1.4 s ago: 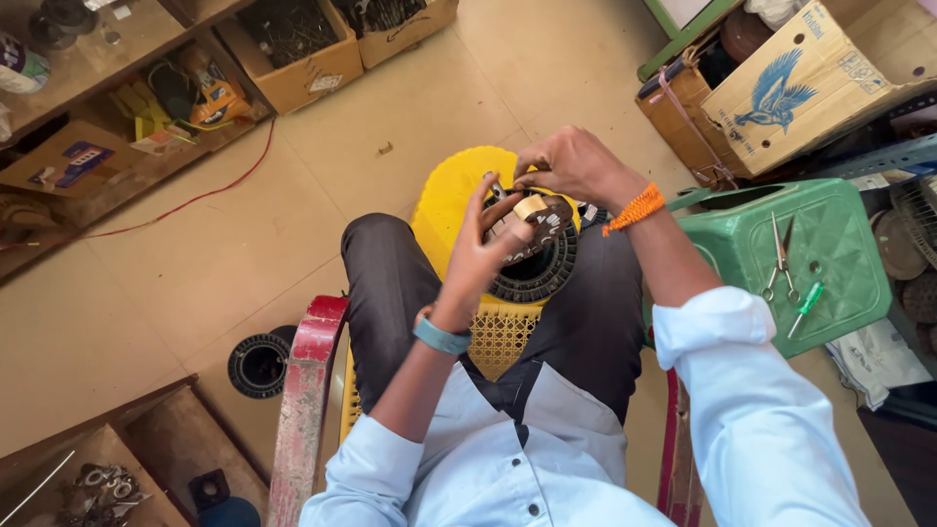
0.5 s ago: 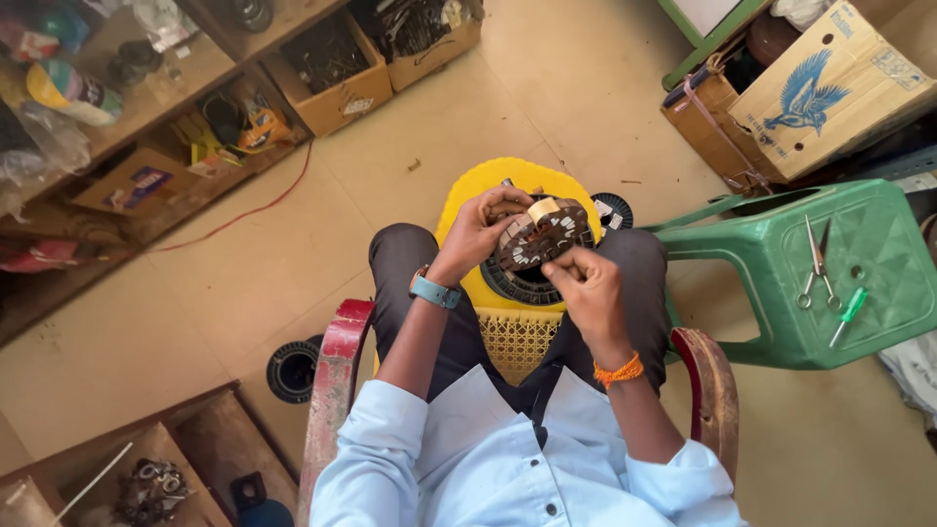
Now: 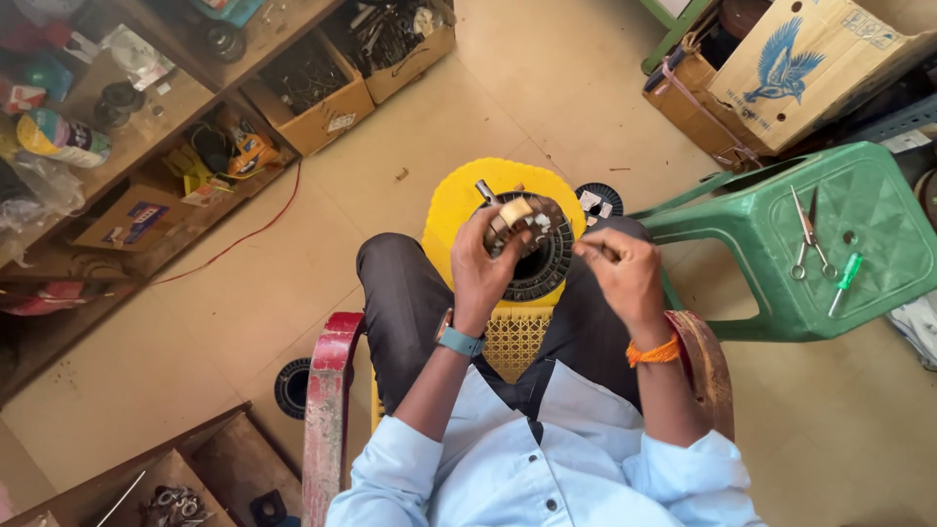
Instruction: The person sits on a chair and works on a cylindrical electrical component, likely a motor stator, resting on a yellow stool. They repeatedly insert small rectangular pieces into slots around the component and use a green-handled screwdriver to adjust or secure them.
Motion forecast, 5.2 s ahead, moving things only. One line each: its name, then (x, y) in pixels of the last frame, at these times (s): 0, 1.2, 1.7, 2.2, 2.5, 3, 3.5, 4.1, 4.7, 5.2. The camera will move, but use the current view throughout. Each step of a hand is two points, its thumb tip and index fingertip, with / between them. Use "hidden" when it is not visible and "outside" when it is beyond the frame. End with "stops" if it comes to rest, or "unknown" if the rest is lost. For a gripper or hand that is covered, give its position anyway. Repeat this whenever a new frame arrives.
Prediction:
left hand: (527, 235)/(504, 209) (532, 240)/(508, 230) (501, 218)/(495, 197) (498, 211)/(502, 205) (542, 251)/(522, 205) (529, 220)/(510, 200) (529, 234)/(507, 210) (534, 239)/(511, 217) (535, 241)/(502, 203) (514, 222)/(512, 212)
right hand: (578, 248)/(581, 248) (509, 188)/(516, 177) (491, 195)/(502, 181) (533, 259)/(540, 267) (560, 254)/(563, 262) (571, 199)/(571, 191) (522, 189)/(529, 181) (521, 202)/(526, 195) (505, 190)/(508, 182) (525, 224)/(535, 220)

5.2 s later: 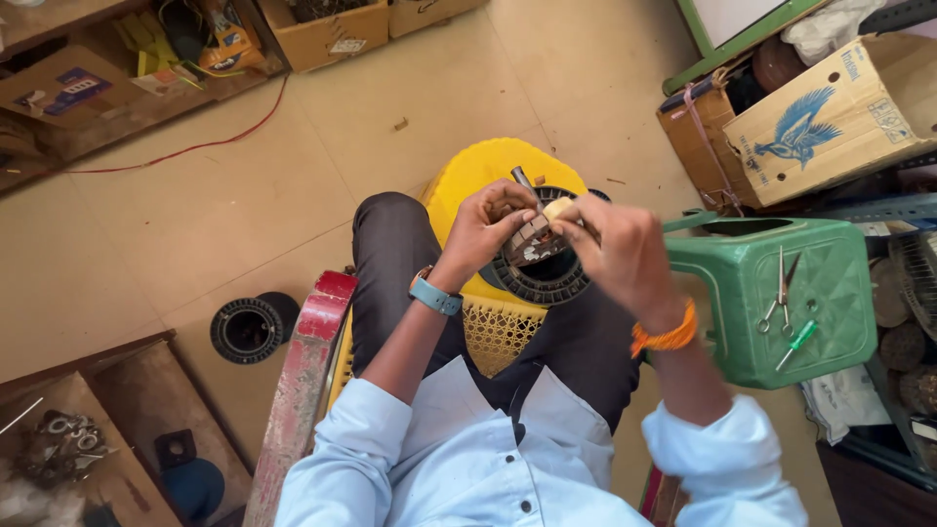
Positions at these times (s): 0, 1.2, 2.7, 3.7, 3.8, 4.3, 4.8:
slotted metal motor stator with shaft and tape: (543, 233) (550, 215) (546, 218) (556, 216) (559, 217) (551, 227) (548, 220)
left hand: (533, 212)/(534, 202) (551, 232)/(538, 201) (533, 207)/(534, 182) (556, 229)/(535, 205) (558, 232)/(537, 207) (515, 197)/(509, 157) (530, 196)/(532, 177)
right hand: (557, 221)/(568, 220) (576, 169)/(583, 164) (558, 259)/(558, 262) (563, 177)/(573, 172) (556, 171)/(564, 166) (530, 173)/(544, 162) (555, 253)/(556, 261)

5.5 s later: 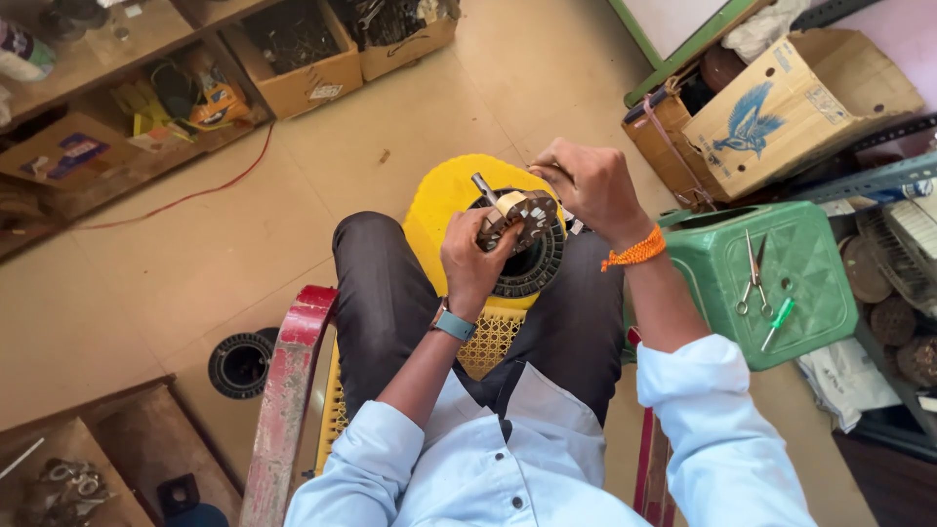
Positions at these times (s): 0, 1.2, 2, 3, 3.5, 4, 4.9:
left hand: (517, 227)/(497, 213) (525, 238)/(501, 226) (490, 219)/(488, 209) (523, 231)/(502, 218) (508, 206)/(500, 177) (480, 211)/(489, 186) (488, 207)/(478, 162)
right hand: (533, 170)/(545, 167) (497, 182)/(502, 173) (535, 248)/(539, 255) (521, 162)/(538, 159) (488, 178)/(500, 167) (525, 224)/(533, 228) (520, 230)/(519, 241)

